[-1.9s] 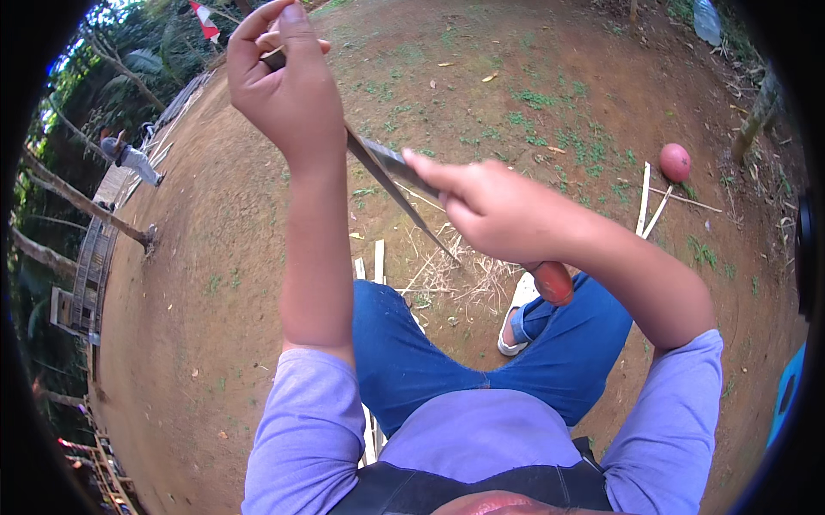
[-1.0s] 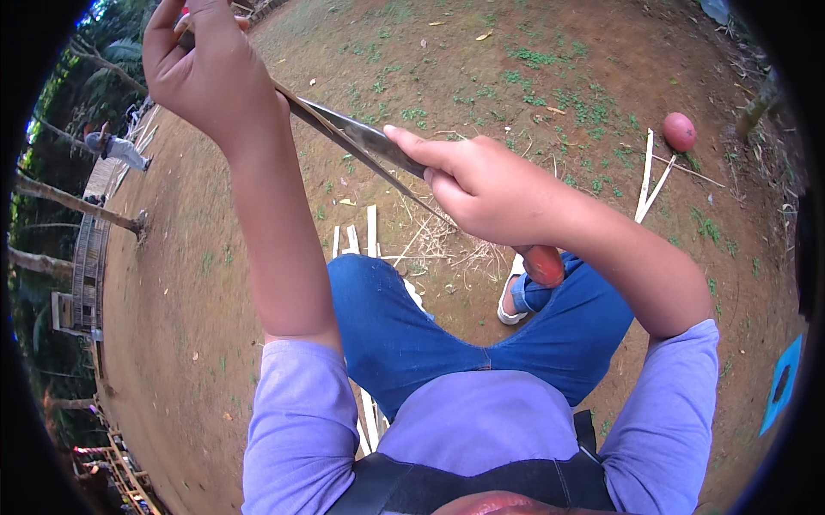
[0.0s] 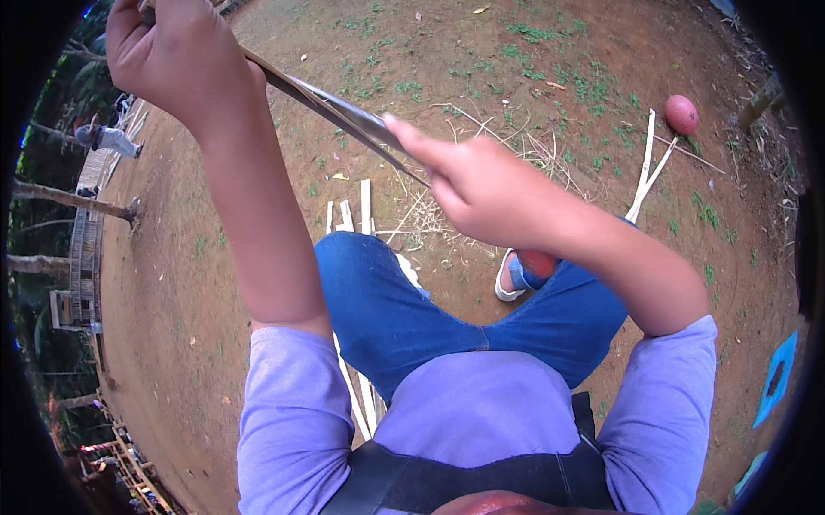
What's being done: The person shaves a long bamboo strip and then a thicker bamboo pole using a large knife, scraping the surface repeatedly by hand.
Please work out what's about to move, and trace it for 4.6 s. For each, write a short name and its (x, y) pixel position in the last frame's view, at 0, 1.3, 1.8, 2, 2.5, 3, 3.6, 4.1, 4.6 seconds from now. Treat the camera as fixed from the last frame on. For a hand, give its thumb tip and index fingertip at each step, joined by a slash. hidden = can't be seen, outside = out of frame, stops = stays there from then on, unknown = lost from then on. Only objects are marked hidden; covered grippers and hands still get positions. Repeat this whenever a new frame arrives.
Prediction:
large knife with orange-red handle: (393, 139) (455, 235) (393, 258) (370, 275) (367, 278) (368, 279) (404, 253) (386, 257) (370, 261)
long bamboo strip, pale inside and dark outside: (316, 106) (307, 184) (294, 224) (297, 226) (300, 232) (297, 231) (306, 225) (299, 225) (293, 225)
right hand: (443, 173)/(394, 121) (469, 244)/(453, 232) (430, 297)/(408, 260) (418, 320)/(388, 272) (414, 318)/(388, 266) (416, 325)/(387, 272) (436, 282)/(420, 257) (424, 280)/(404, 255) (416, 280)/(401, 244)

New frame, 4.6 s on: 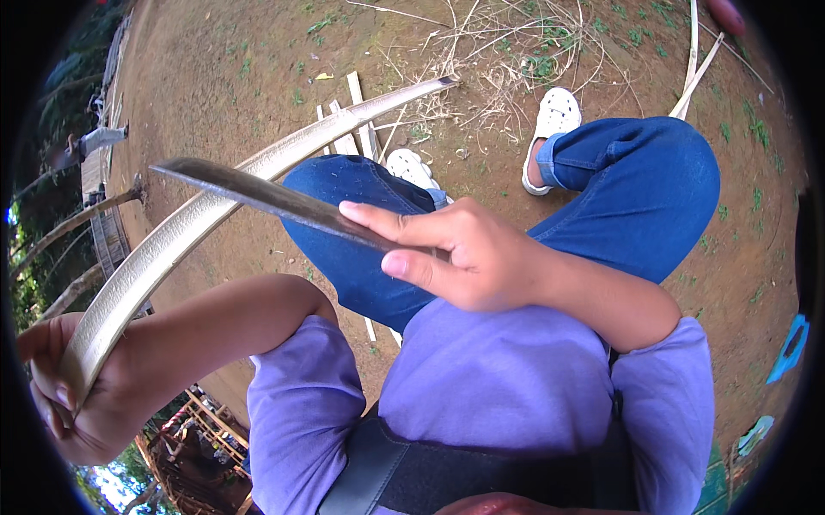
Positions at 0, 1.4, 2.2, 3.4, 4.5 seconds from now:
large knife with orange-red handle: (327, 220) (456, 153) (389, 146) (412, 117) (435, 85)
long bamboo strip, pale inside and dark outside: (232, 191) (221, 143) (227, 125) (236, 108) (189, 55)
right hand: (397, 235)/(370, 181) (452, 172)/(452, 145) (409, 174)/(395, 132) (430, 137)/(413, 115) (443, 93)/(440, 92)

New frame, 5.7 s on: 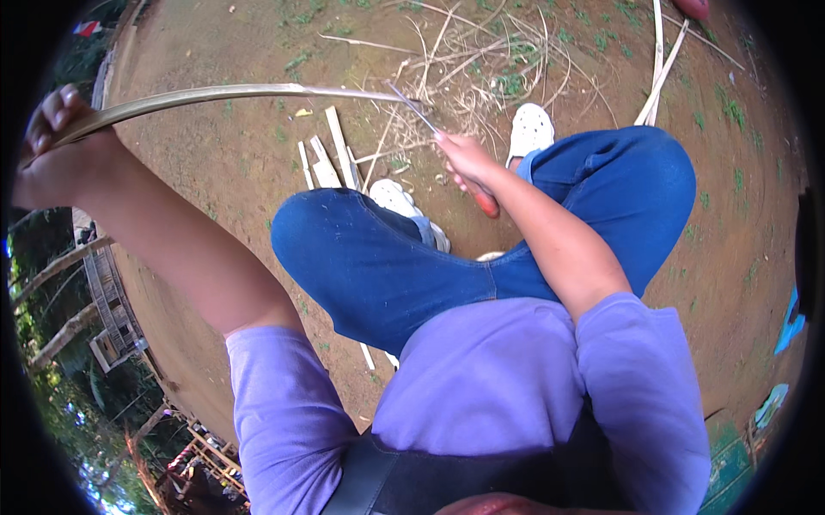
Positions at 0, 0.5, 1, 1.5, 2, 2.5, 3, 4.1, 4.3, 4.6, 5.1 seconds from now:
large knife with orange-red handle: (436, 133) (457, 143) (436, 109) (434, 97) (401, 95) (412, 84) (404, 84) (395, 104) (395, 103) (395, 102) hidden
long bamboo strip, pale inside and dark outside: hidden hidden (215, 115) (189, 141) (136, 142) (104, 142) (115, 129) (206, 17) (209, 19) (211, 21) (217, 29)
right hand: (434, 137)/(432, 139) (458, 135)/(457, 150) (430, 111)/(432, 123) (427, 135)/(439, 140) (405, 159)/(424, 159) (417, 152)/(432, 154) (412, 155)/(429, 155) (405, 167)/(425, 165) unknown

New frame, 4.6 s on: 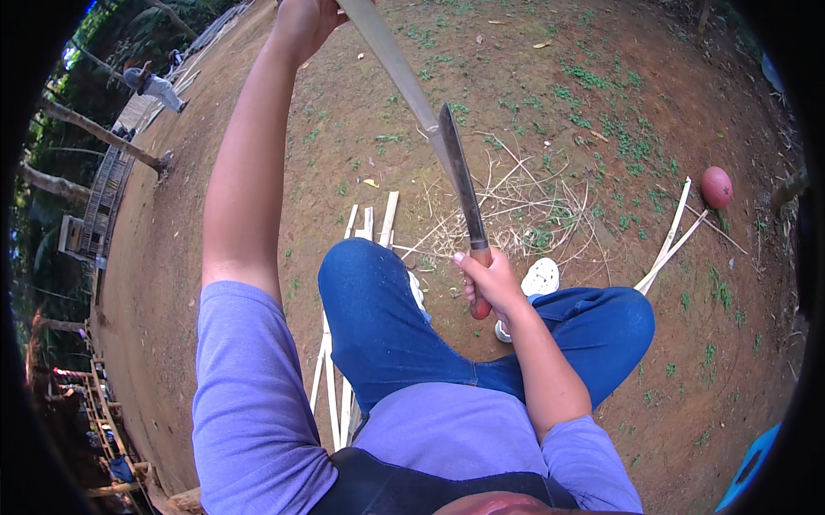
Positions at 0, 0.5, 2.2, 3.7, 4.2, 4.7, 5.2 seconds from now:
large knife with orange-red handle: (470, 211) hidden (475, 233) (401, 306) (450, 277) (490, 294) (404, 305)
long bamboo strip, pale inside and dark outside: (406, 80) (400, 86) (364, 136) (375, 249) stops
left hand: outside outside (279, 105)/(285, 48) (240, 349)/(295, 269) (233, 345)/(286, 255) (239, 348)/(283, 255) (226, 340)/(294, 257)

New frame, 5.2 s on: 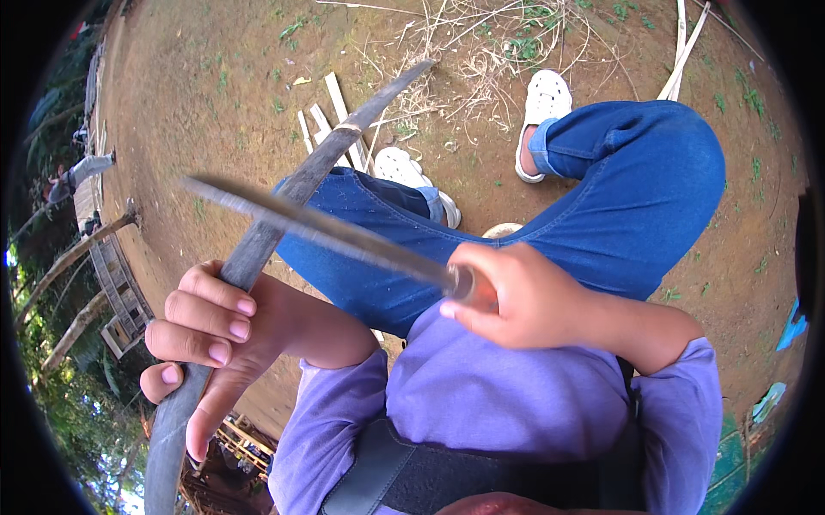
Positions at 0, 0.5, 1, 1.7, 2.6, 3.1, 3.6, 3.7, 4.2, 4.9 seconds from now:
large knife with orange-red handle: (374, 250) (458, 135) (365, 243) (354, 219) (440, 145) (474, 142) (436, 149) (458, 149) (470, 150) (388, 186)
left hand: (216, 461)/(178, 382) (210, 459)/(171, 376) (185, 431)/(152, 392) (191, 431)/(164, 408) (167, 413)/(154, 379) (217, 458)/(153, 383) (241, 472)/(202, 391) (246, 472)/(209, 391) (231, 472)/(195, 386) (200, 453)/(187, 365)
right hand: (450, 308)/(460, 282) (474, 202)/(489, 195) (439, 294)/(443, 267) (424, 266)/(433, 245) (455, 201)/(468, 196) (466, 182)/(479, 182) (455, 212)/(466, 204) (458, 199)/(470, 194) (463, 200)/(474, 197) (444, 248)/(451, 229)

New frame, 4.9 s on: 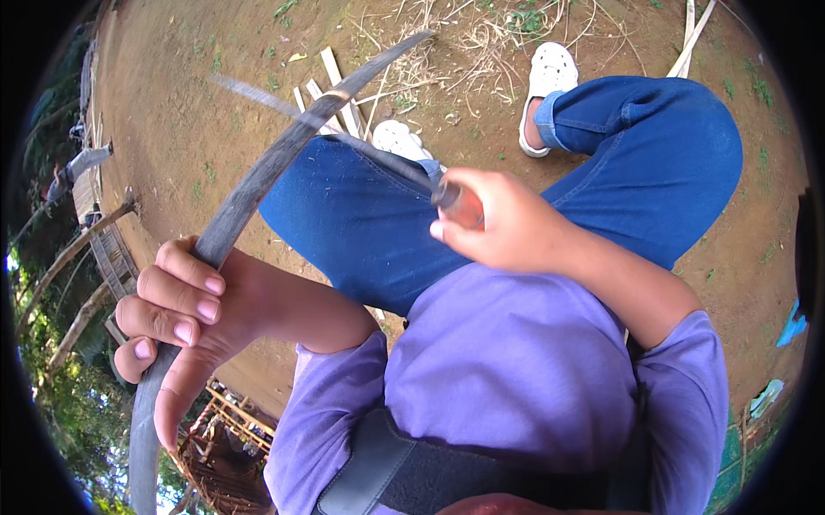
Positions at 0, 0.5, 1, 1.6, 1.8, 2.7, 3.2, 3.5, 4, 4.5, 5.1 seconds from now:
large knife with orange-red handle: (380, 157) (399, 141) (387, 159) (383, 161) (448, 114) (414, 125) (427, 128) (433, 120) (447, 122) (445, 118) (446, 165)
long bamboo strip, pale inside and dark outside: (242, 203) (236, 205) (255, 200) (251, 203) (260, 207) (271, 188) (269, 192) (262, 198) (268, 205) (262, 193) (261, 204)
left hand: (186, 450)/(161, 359) (181, 439)/(147, 353) (183, 455)/(175, 379) (186, 460)/(170, 377) (203, 469)/(178, 384) (202, 474)/(177, 385) (206, 479)/(182, 389) (201, 472)/(180, 384) (210, 480)/(185, 390) (184, 465)/(168, 380) (172, 450)/(184, 389)
right hand: (442, 223)/(450, 203) (450, 213)/(460, 197) (447, 226)/(457, 207) (439, 215)/(448, 196) (453, 173)/(468, 169) (451, 197)/(454, 175) (462, 196)/(464, 179) (460, 198)/(463, 179) (468, 194)/(478, 179) (469, 202)/(476, 189) (476, 224)/(477, 206)

